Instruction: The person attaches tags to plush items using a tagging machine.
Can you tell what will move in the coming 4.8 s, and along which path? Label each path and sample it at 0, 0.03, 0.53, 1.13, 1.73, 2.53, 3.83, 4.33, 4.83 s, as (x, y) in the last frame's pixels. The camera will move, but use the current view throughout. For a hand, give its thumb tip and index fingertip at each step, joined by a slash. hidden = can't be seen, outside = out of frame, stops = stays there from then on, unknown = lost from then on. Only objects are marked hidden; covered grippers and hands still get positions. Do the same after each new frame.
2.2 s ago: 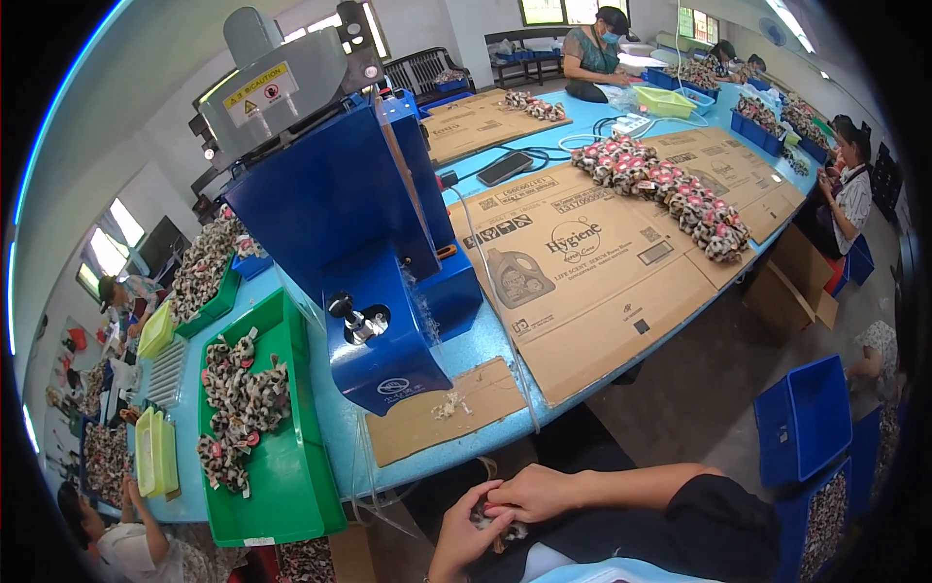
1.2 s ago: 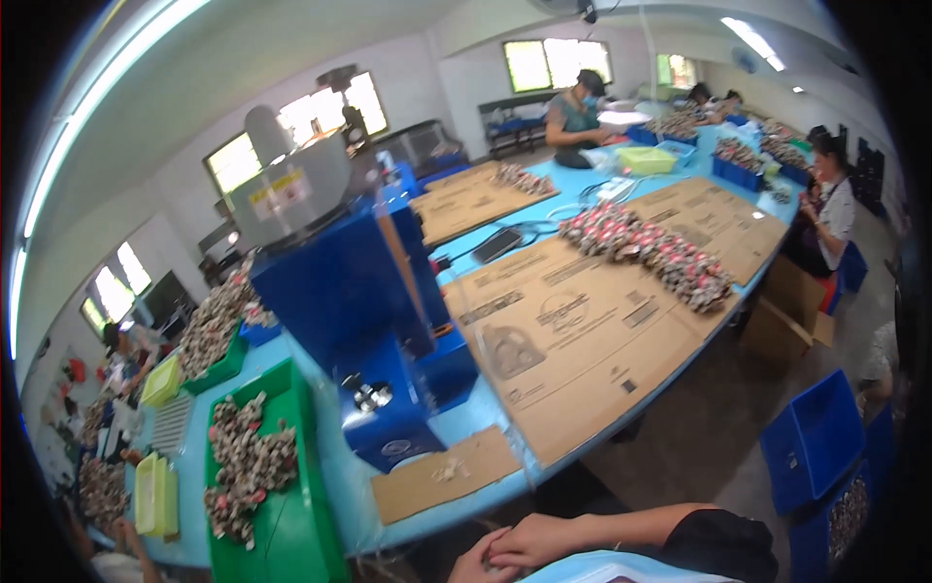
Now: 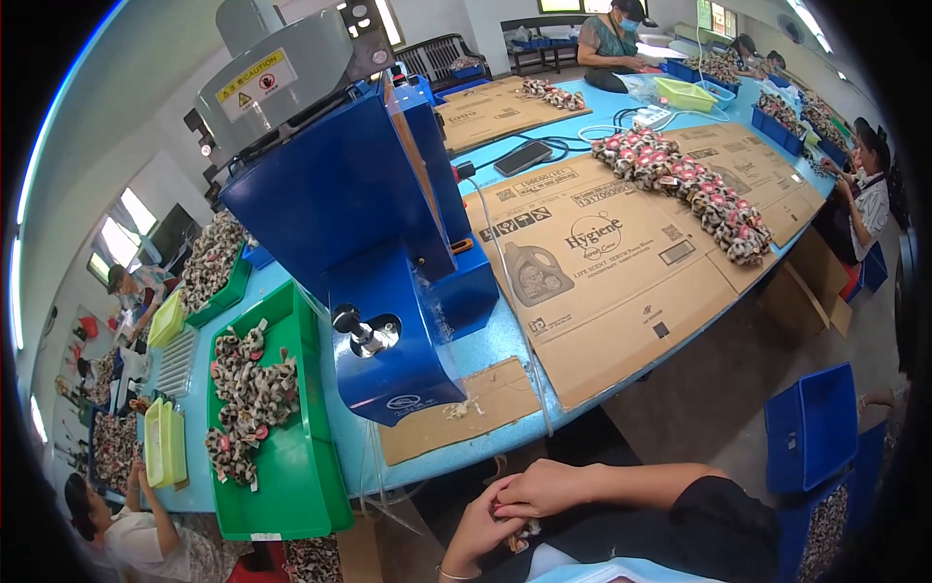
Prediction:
leopard-print plush toy with pink tag: (517, 531) (517, 531) (519, 527) (517, 531) (508, 531) (510, 499) (467, 433) stops
left hand: (526, 521)/(519, 480) (526, 521)/(519, 480) (528, 519)/(514, 473) (524, 519)/(515, 475) (513, 526)/(519, 517) (515, 492)/(530, 484) (451, 415)/(453, 408) (445, 414)/(445, 406) (443, 412)/(444, 403)
right hand: (505, 518)/(509, 509) (505, 518)/(510, 509) (505, 517)/(515, 507) (503, 520)/(514, 510) (506, 520)/(517, 507) (508, 476)/(529, 473) (482, 416)/(482, 411) (482, 414)/(480, 405) (481, 412)/(477, 401)

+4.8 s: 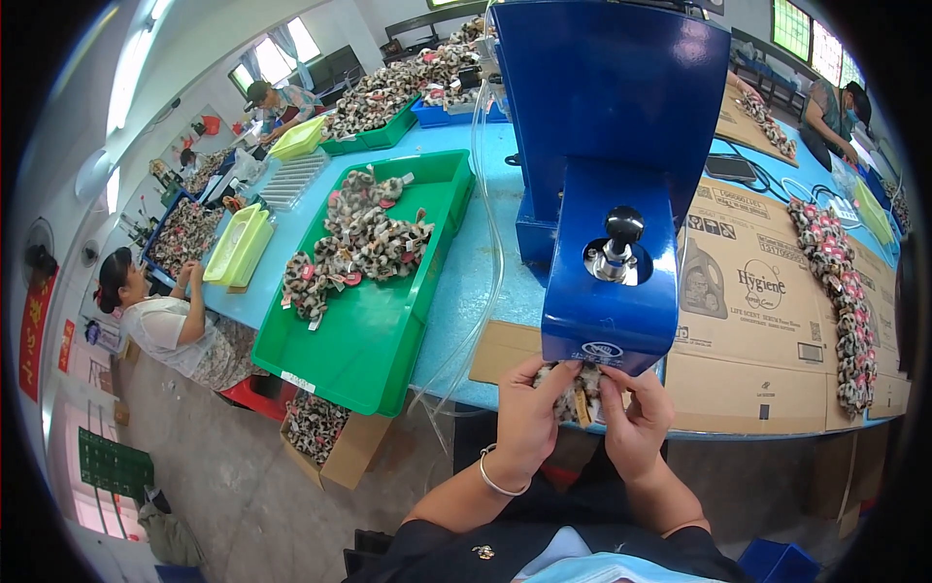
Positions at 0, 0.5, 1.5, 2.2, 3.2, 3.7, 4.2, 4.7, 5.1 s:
leopard-print plush toy with pink tag: (575, 395) (583, 395) (575, 386) (597, 418) (620, 436) (637, 438) (814, 324) (821, 291) (815, 280)
left hand: (572, 364)/(578, 356) (581, 365)/(587, 358) (571, 357)/(577, 350) (576, 423)/(587, 396) (611, 436)/(618, 416) (618, 457)/(628, 423) (598, 458)/(610, 450) (580, 455)/(591, 447) (562, 454)/(575, 443)
right hand: (602, 386)/(609, 373) (611, 388)/(617, 375) (601, 378)/(607, 371) (601, 444)/(626, 418) (616, 461)/(646, 438) (649, 454)/(668, 432) (819, 335)/(827, 324) (826, 294)/(836, 286) (825, 301)/(835, 294)

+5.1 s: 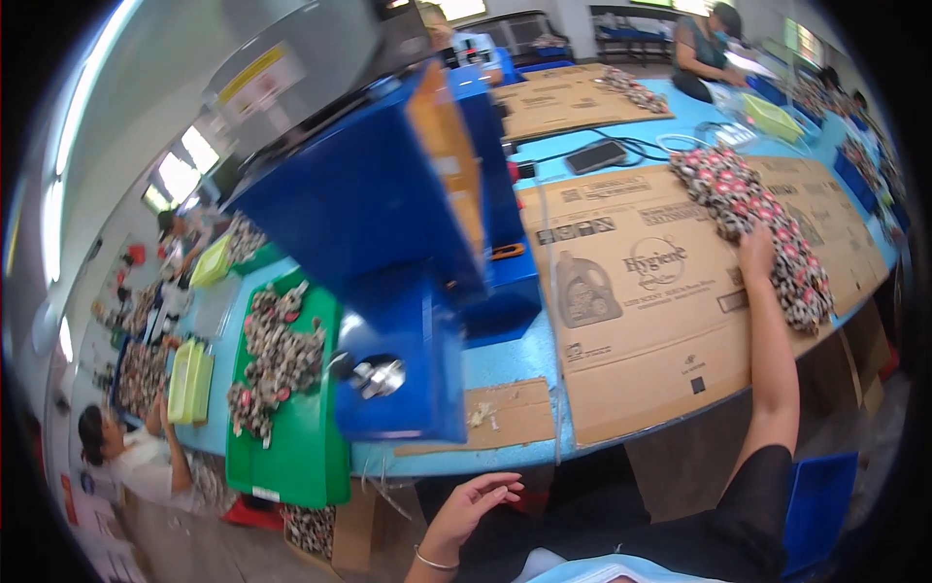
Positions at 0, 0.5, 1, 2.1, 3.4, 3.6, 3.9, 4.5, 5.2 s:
leopard-print plush toy with pink tag: hidden (234, 405) (244, 393) (497, 538) (460, 461) (463, 458) (468, 456) (467, 470) (456, 450)
left hand: (506, 491)/(518, 478) (308, 440)/(308, 428) (252, 381)/(250, 383) (532, 537)/(540, 497) (483, 441)/(482, 433) (482, 437)/(481, 428) (445, 442)/(448, 424) (439, 445)/(446, 427) (465, 425)/(465, 415)
right hand: (753, 237)/(762, 224) (678, 348)/(674, 335) (537, 458)/(528, 455) (518, 524)/(525, 516) (497, 454)/(491, 435) (497, 453)/(485, 432) (471, 464)/(466, 445) (465, 470)/(468, 447) (489, 444)/(493, 425)

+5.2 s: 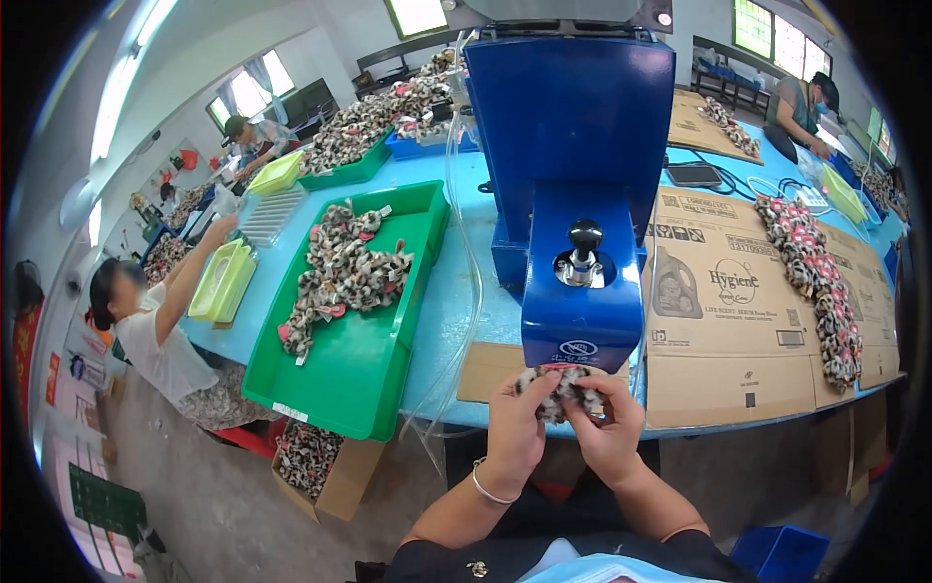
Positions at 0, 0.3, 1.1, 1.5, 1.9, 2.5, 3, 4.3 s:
leopard-print plush toy with pink tag: (564, 394) (563, 390) (570, 389) (575, 388) (579, 385) (557, 389) (614, 409) (809, 293)
left hand: (553, 379)/(554, 369) (552, 374)/(552, 369) (558, 371)/(557, 361) (567, 371)/(568, 360) (565, 360)/(567, 352) (545, 368)/(551, 359) (601, 419)/(607, 400) (531, 416)/(537, 409)
right hand: (567, 404)/(579, 385) (571, 403)/(583, 381) (574, 399)/(591, 381) (583, 399)/(599, 379) (579, 391)/(597, 370) (566, 397)/(579, 373) (622, 425)/(637, 403) (821, 300)/(822, 292)

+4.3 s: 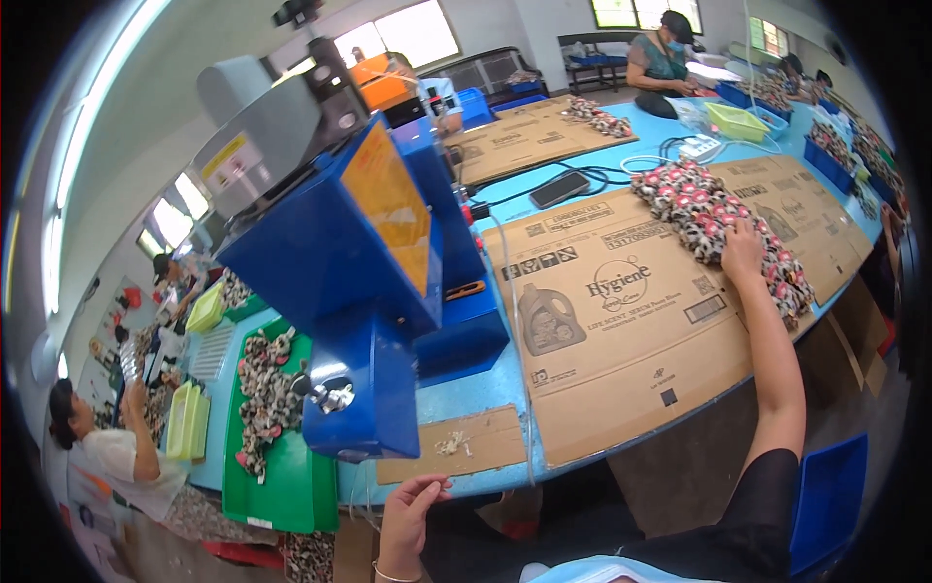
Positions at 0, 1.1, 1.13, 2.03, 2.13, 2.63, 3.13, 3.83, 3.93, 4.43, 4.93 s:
leopard-print plush toy with pink tag: hidden (262, 402) (259, 408) (453, 526) (446, 531) (490, 540) (459, 500) (447, 478) (447, 477) (450, 477) (443, 476)
left hand: (435, 487)/(442, 479) (264, 422)/(265, 418) (259, 427)/(261, 422) (447, 536)/(446, 525) (456, 550)/(434, 506) (502, 535)/(502, 534) (453, 488)/(463, 479) (435, 457)/(440, 454) (436, 456)/(440, 455) (433, 457)/(435, 454) (444, 466)/(445, 458)
right hand: (732, 244)/(730, 235) (550, 443)/(541, 440) (547, 449)/(538, 446) (453, 504)/(473, 505) (461, 520)/(479, 514) (488, 523)/(511, 516) (460, 502)/(449, 478) (457, 474)/(446, 462) (459, 469)/(449, 458) (459, 467)/(457, 451) (460, 471)/(458, 471)

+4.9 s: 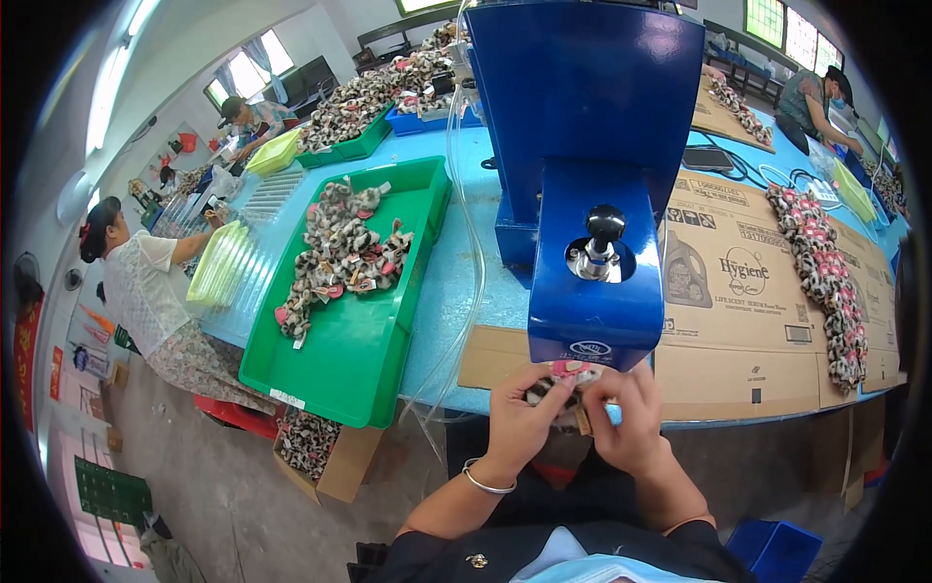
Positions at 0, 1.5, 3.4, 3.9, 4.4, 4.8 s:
left hand: (569, 383)/(570, 375) (562, 363)/(567, 355) (568, 370)/(570, 359) (578, 379)/(583, 362) (563, 364)/(569, 354) (564, 359)/(569, 353)
right hand: (593, 395)/(598, 395) (580, 387)/(592, 366) (587, 382)/(610, 359) (593, 394)/(614, 369) (587, 385)/(603, 364) (587, 382)/(605, 360)

